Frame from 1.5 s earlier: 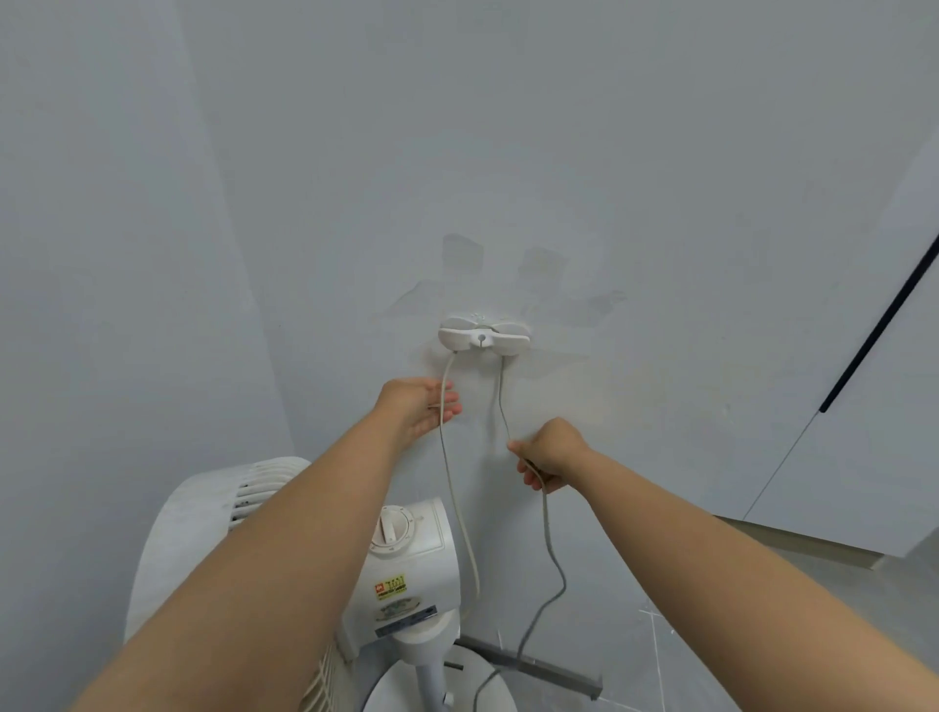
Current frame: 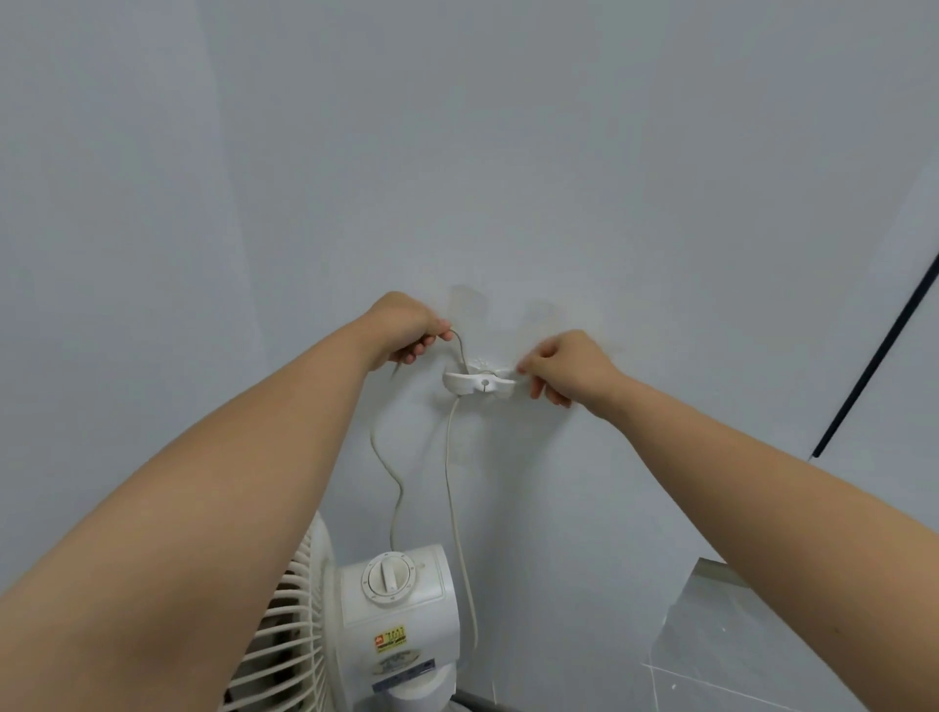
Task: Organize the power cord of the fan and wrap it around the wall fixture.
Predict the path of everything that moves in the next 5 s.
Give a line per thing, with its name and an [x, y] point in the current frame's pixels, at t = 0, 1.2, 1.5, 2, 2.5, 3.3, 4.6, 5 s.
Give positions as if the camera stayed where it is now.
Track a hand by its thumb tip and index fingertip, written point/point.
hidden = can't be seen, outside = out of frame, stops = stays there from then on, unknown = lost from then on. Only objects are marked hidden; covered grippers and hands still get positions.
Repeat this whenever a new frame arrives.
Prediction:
white fan power cord: [459, 341] [485, 293] [512, 307] [520, 309] [564, 312] [553, 404] [532, 493] [580, 492]
left hand: [446, 327]/[448, 341] [457, 306]/[454, 319] [465, 330]/[457, 350] [471, 319]/[471, 342] [471, 352]/[449, 366] [430, 339]/[424, 364] [440, 436]/[445, 453] [468, 433]/[468, 445]
right hand: [529, 367]/[521, 378] [521, 300]/[519, 318] [578, 328]/[584, 351] [581, 343]/[566, 339] [634, 327]/[633, 349] [651, 406]/[631, 414] [577, 538]/[565, 492] [547, 433]/[562, 458]

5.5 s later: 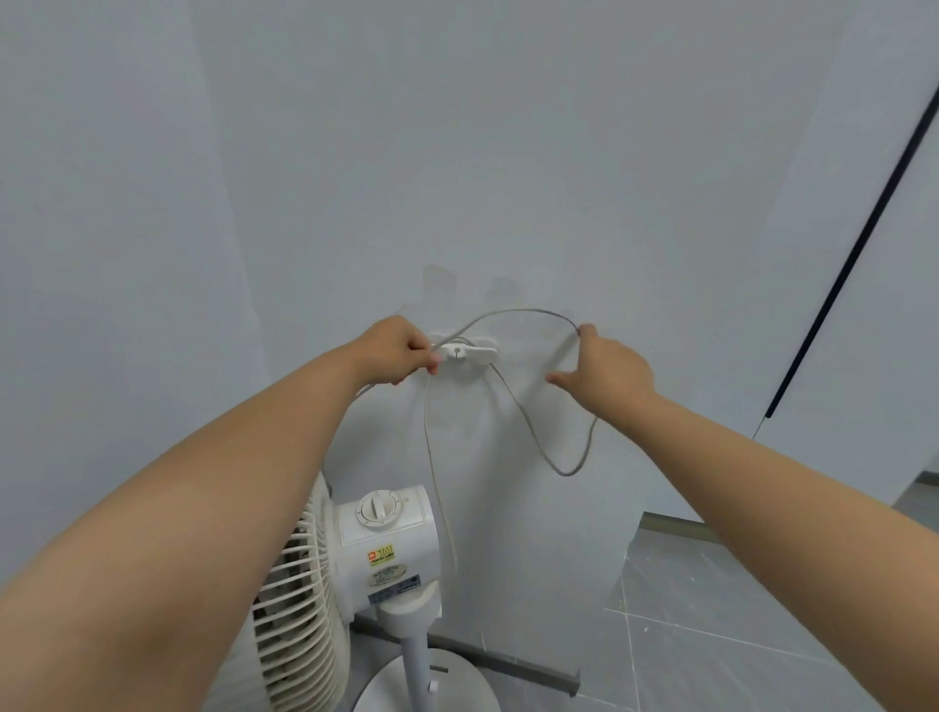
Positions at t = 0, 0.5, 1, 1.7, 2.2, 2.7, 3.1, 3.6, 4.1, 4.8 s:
white fan power cord: [565, 473] [553, 490] [545, 533] [552, 519] [555, 521] [513, 529] [474, 446] [465, 427] [465, 431] [417, 373]
left hand: [436, 359]/[431, 377] [421, 349]/[422, 366] [453, 352]/[447, 365] [488, 448]/[485, 469] [493, 453]/[491, 465] [400, 391]/[414, 381] [423, 397]/[434, 394] [443, 426]/[449, 415] [445, 447]/[470, 450] [370, 350]/[371, 345]
right hand: [549, 370]/[580, 336] [631, 390]/[621, 391] [558, 346]/[570, 359] [625, 364]/[602, 382] [625, 398]/[615, 406] [551, 430]/[552, 446] [495, 436]/[494, 431] [477, 403]/[457, 401] [481, 402]/[463, 397] [494, 380]/[487, 389]

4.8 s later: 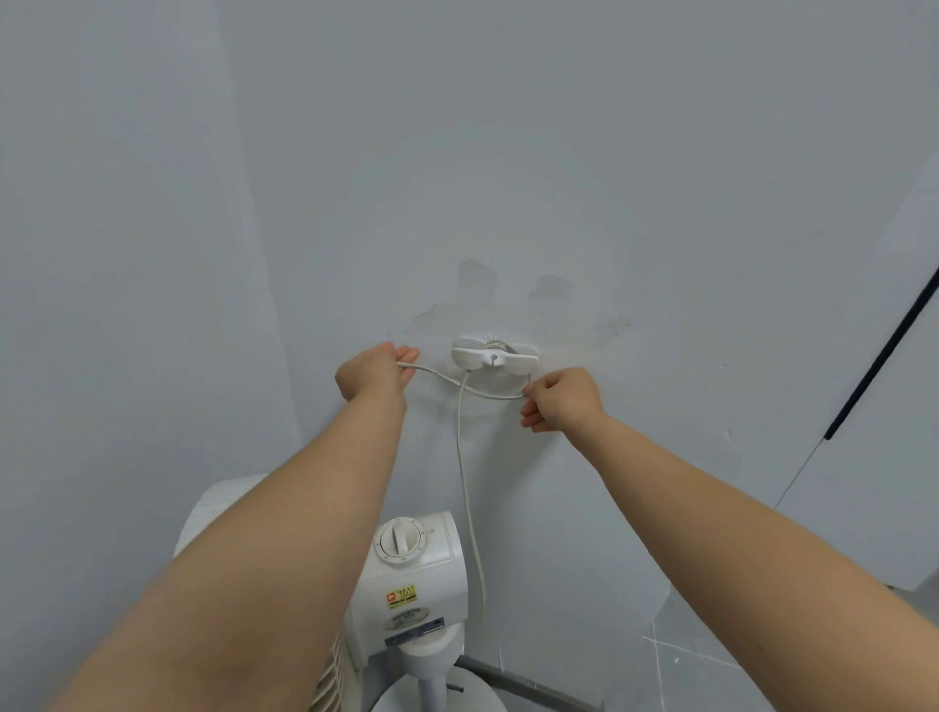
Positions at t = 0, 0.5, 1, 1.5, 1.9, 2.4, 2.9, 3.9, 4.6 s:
white fan power cord: [448, 380] [422, 321] [418, 319] [411, 304] [424, 303] [423, 322] [442, 293] [514, 309] [515, 332]
left hand: [395, 352]/[397, 346] [374, 268]/[382, 261] [374, 265]/[382, 257] [362, 264]/[371, 262] [367, 289]/[377, 292] [364, 294]/[374, 299] [390, 257]/[402, 263] [447, 329]/[437, 345] [425, 332]/[433, 344]
right hand: [534, 392]/[526, 402] [536, 345]/[536, 358] [481, 346]/[464, 341] [471, 357]/[434, 343] [474, 345]/[442, 338] [475, 352]/[463, 351] [484, 356]/[463, 344] [567, 324]/[560, 351] [583, 375]/[580, 393]

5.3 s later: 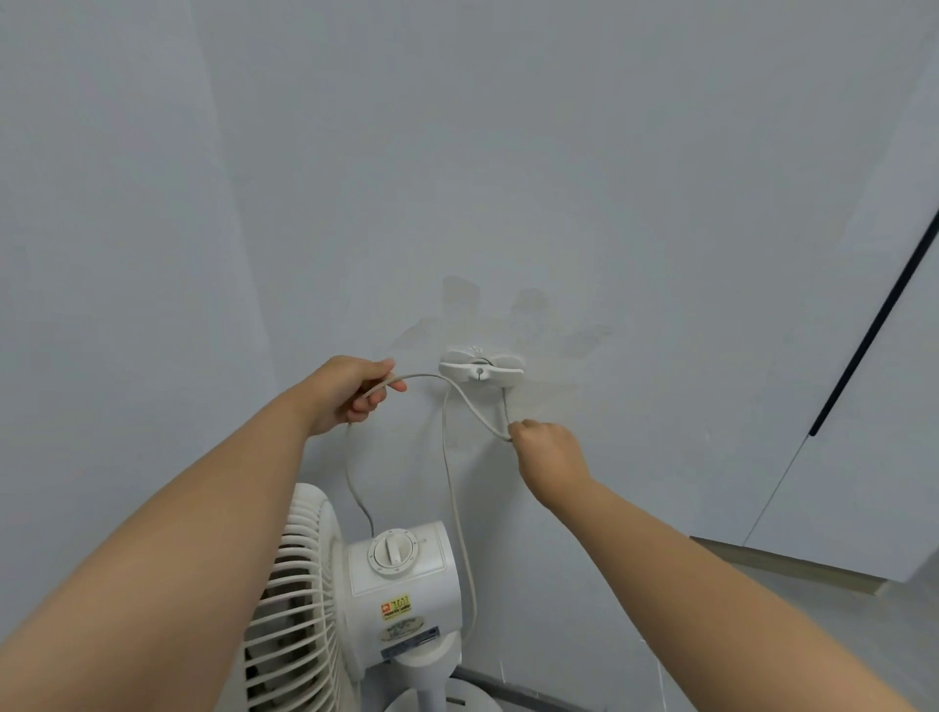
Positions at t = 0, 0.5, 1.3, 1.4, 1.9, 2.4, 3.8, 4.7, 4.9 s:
white fan power cord: [469, 404] [456, 467] [453, 459] [457, 461] [463, 444] [477, 446] [528, 346] [581, 360] [579, 309]
left hand: [392, 364]/[402, 391] [421, 442]/[423, 440] [429, 417]/[435, 422] [436, 416]/[443, 421] [465, 425]/[470, 430] [440, 396]/[452, 401] [445, 389]/[454, 390] [438, 392]/[448, 381] [430, 375]/[442, 364]
right hand: [541, 501]/[529, 472] [480, 443]/[485, 443] [457, 436]/[450, 449] [453, 438]/[446, 462] [456, 448]/[475, 480] [497, 467]/[497, 474] [565, 334]/[557, 345] [641, 330]/[647, 350] [637, 305]/[626, 315]

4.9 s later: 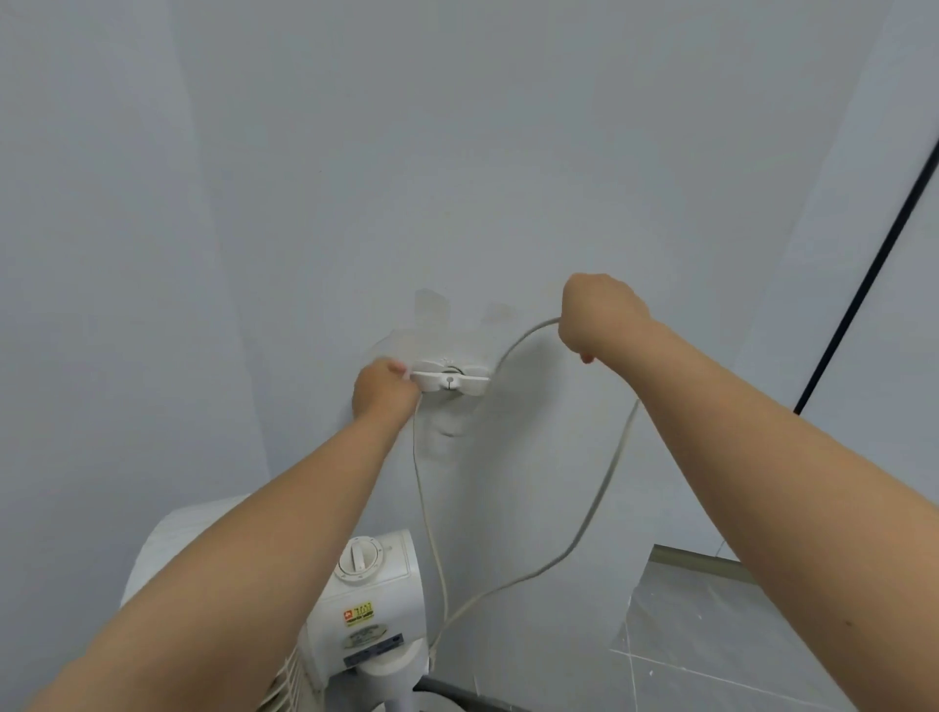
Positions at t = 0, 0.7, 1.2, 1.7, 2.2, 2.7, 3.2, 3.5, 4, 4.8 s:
white fan power cord: [543, 323] [502, 283] [503, 328] [511, 211] [556, 202] [584, 191] [586, 325] [591, 377] [574, 409] [515, 480]
left hand: [401, 386]/[413, 375] [478, 351]/[470, 343] [423, 338]/[436, 358] [451, 438]/[479, 415] [420, 364]/[429, 396] [484, 358]/[496, 373] [434, 385]/[443, 364] [435, 387]/[452, 351] [442, 389]/[462, 368] [397, 434]/[416, 428]
right hand: [596, 321]/[584, 330] [531, 284]/[520, 312] [595, 364]/[596, 373] [526, 289]/[511, 326] [557, 283]/[544, 305] [596, 271]/[580, 288] [578, 383]/[577, 406] [578, 434]/[578, 442] [579, 464]/[581, 464] [528, 479]/[517, 494]

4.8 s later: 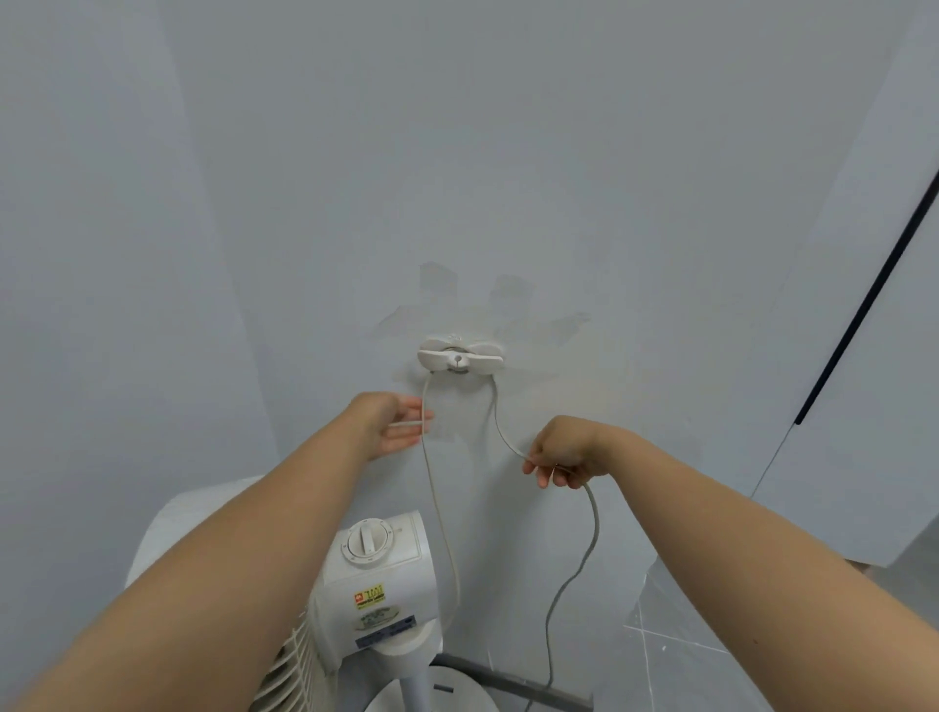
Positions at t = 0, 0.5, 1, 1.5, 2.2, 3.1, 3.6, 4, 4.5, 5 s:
white fan power cord: [528, 460] [468, 454] [449, 442] [398, 357] [409, 327] [399, 267] [430, 275] [439, 270] [475, 227] [498, 280]
left hand: [405, 414]/[424, 407] [454, 419]/[462, 419] [416, 387]/[416, 403] [394, 337]/[384, 359] [415, 300]/[401, 318] [298, 287]/[291, 299] [357, 277]/[325, 305] [331, 290]/[304, 312] [365, 266]/[387, 261] [340, 253]/[332, 243]
right hand: [541, 459]/[531, 474] [477, 465]/[477, 472] [464, 453]/[479, 468] [492, 358]/[504, 376] [476, 347]/[466, 352] [480, 317]/[477, 337] [521, 303]/[514, 319] [544, 319]/[539, 332] [576, 272]/[572, 290] [612, 358]/[607, 371]

